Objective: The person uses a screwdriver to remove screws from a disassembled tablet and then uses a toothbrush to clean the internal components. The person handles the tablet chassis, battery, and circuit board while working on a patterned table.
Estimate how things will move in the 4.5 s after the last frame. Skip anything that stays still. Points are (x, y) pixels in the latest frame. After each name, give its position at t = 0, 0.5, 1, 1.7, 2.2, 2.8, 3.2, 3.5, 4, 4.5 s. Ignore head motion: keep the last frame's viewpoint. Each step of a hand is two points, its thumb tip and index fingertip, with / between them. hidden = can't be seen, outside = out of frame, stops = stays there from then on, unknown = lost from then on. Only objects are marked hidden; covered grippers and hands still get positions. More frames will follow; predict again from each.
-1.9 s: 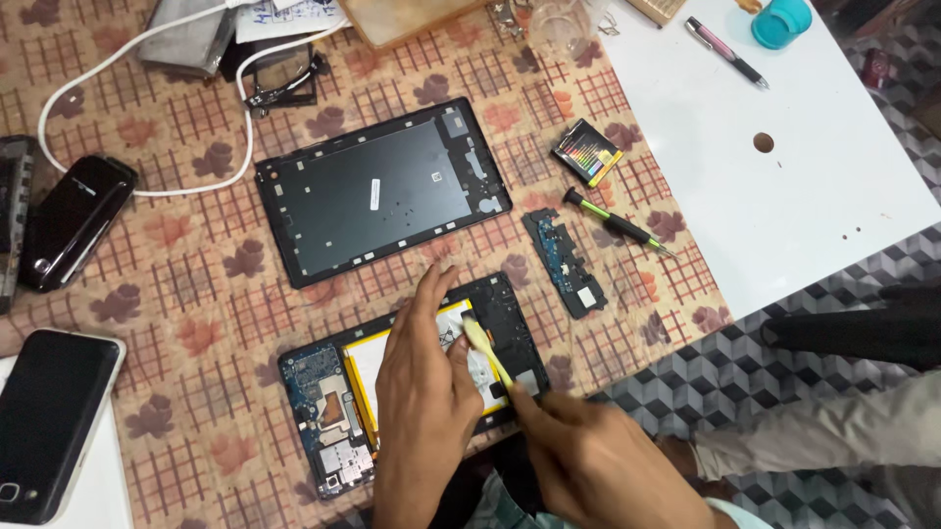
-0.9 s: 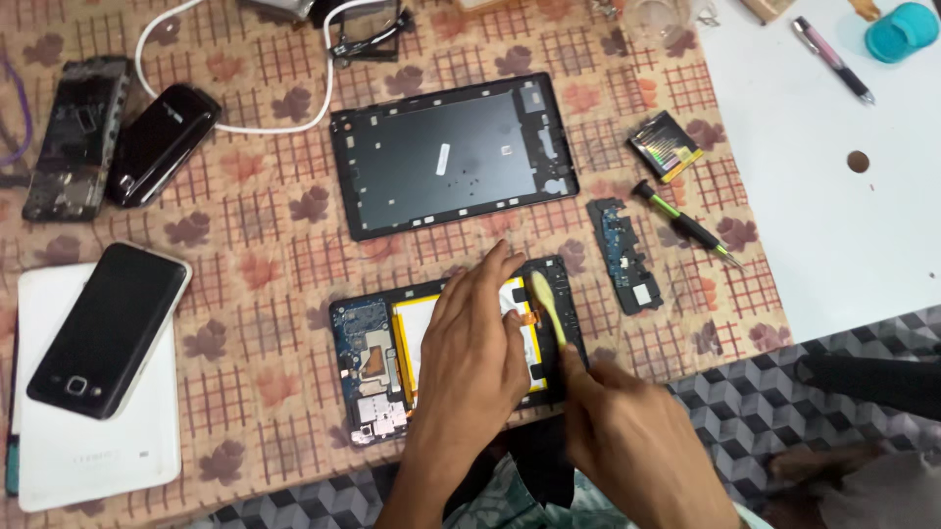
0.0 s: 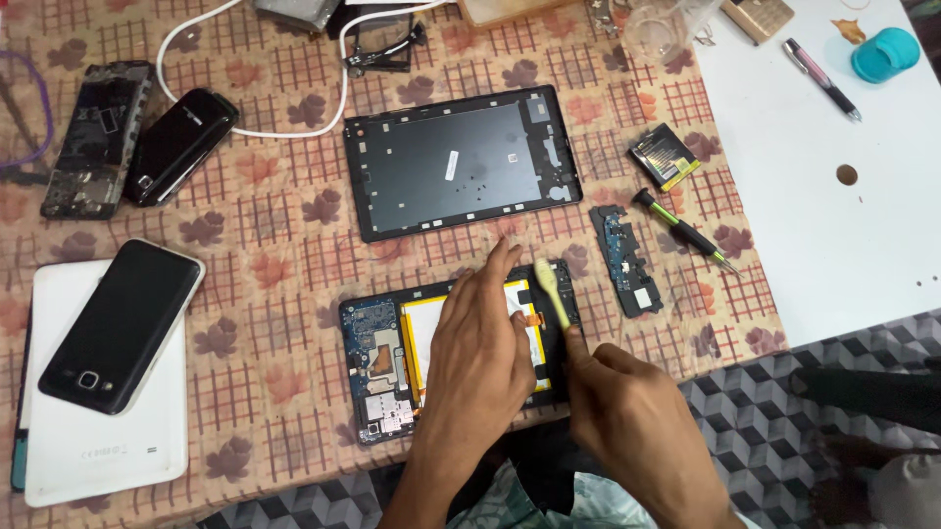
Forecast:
yellow and orange toothbrush: (566, 323) (589, 308) (581, 311) (617, 283) (705, 245) (762, 283) (711, 215) (790, 271) (687, 239) (642, 249)
black and green screwdriver: (684, 229) (684, 229) (684, 229) (684, 229) (684, 229) (684, 229) (673, 228) (701, 256) (647, 251) (615, 261)
left hand: (513, 318)/(496, 242) (511, 320)/(498, 247) (513, 322)/(501, 250) (510, 320)/(500, 246) (520, 318)/(503, 248) (521, 327)/(527, 259) (523, 325)/(529, 258) (523, 324)/(525, 252) (516, 316)/(517, 247) (515, 319)/(516, 250)
right hand: (587, 373)/(575, 335) (604, 366)/(597, 329) (597, 358)/(590, 332) (660, 315)/(615, 284) (716, 273)/(692, 250) (697, 298)/(693, 312) (696, 256)/(715, 239) (674, 265)/(675, 260) (615, 262)/(618, 250) (591, 265)/(591, 249)

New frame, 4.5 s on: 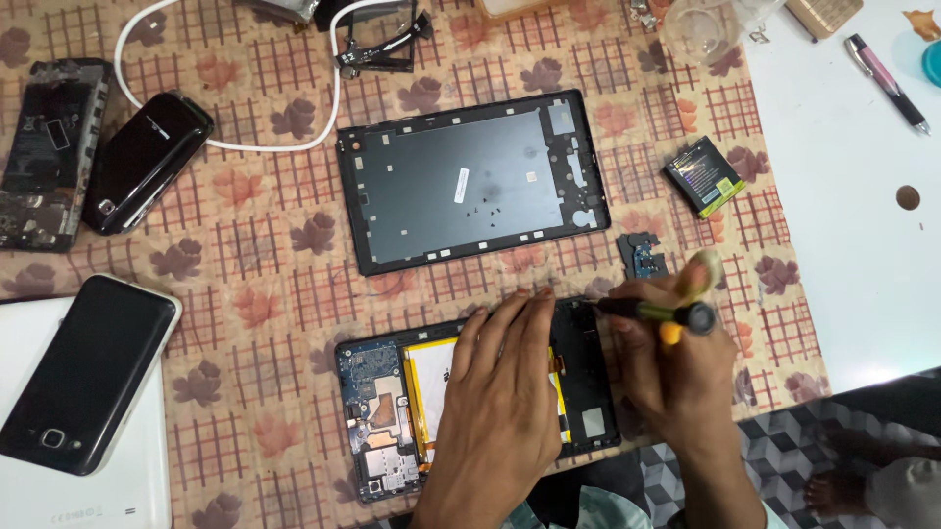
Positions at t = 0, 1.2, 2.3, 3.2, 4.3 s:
yellow and orange toothbrush: (685, 301) (671, 263) (610, 411) (584, 400) (675, 351)
black and green screwdriver: (651, 312) (648, 276) (695, 254) stops
left hand: (535, 372)/(538, 296) (543, 383)/(546, 306) (564, 401)/(543, 345) (548, 396)/(540, 365) (563, 413)/(555, 383)
right hand: (623, 312)/(625, 297) (629, 306)/(626, 304) (658, 491)/(626, 424) (639, 503)/(609, 420) (705, 407)/(704, 373)

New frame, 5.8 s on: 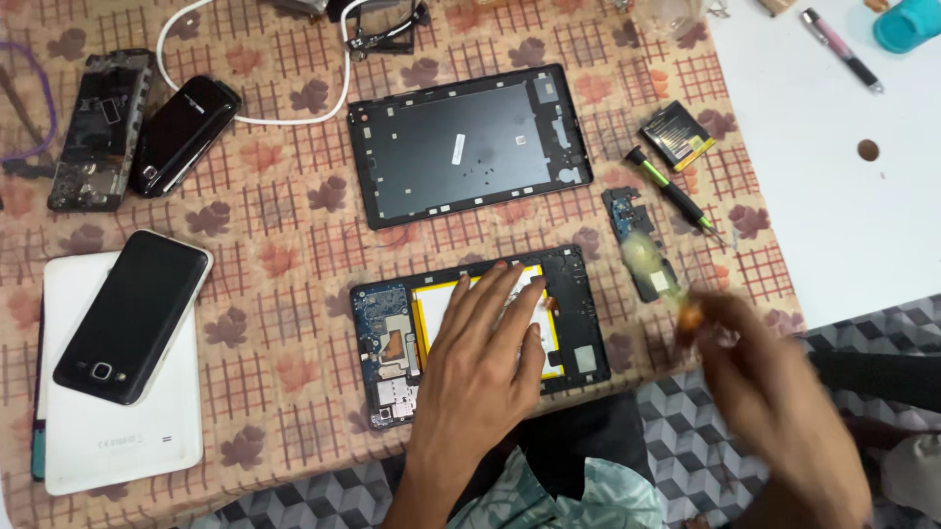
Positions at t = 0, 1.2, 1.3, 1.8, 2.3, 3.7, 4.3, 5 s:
black and green screwdriver: (675, 194) (643, 307) stops
right hand: (698, 337)/(685, 307) (622, 313)/(616, 298) stops

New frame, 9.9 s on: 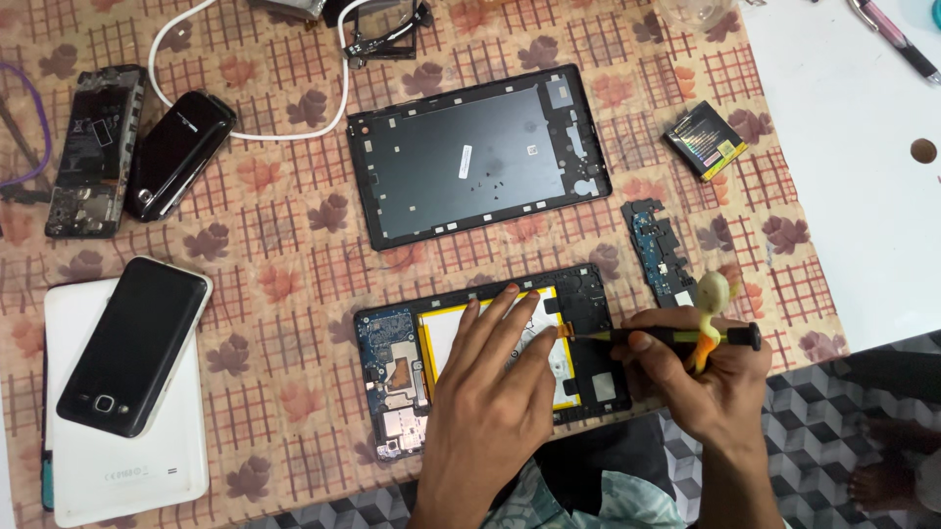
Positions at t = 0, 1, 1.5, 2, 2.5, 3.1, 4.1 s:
left hand: (541, 363)/(548, 334) (542, 363)/(549, 334) (543, 363)/(548, 334) (543, 363)/(548, 334) (543, 363)/(548, 334) (546, 342)/(546, 328) (543, 336)/(539, 320)

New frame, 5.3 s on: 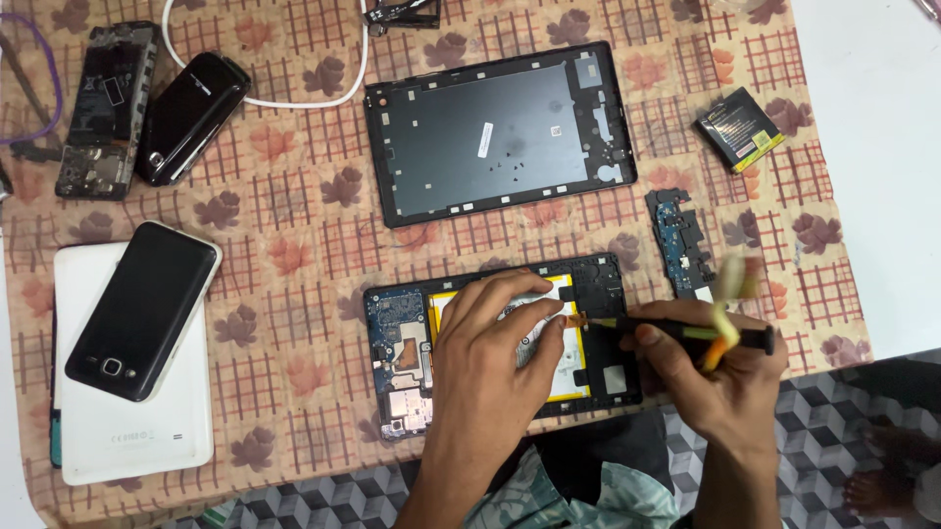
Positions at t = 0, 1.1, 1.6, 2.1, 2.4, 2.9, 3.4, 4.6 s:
yellow and orange toothbrush: (722, 320) (708, 316) (703, 314) (736, 315) stops

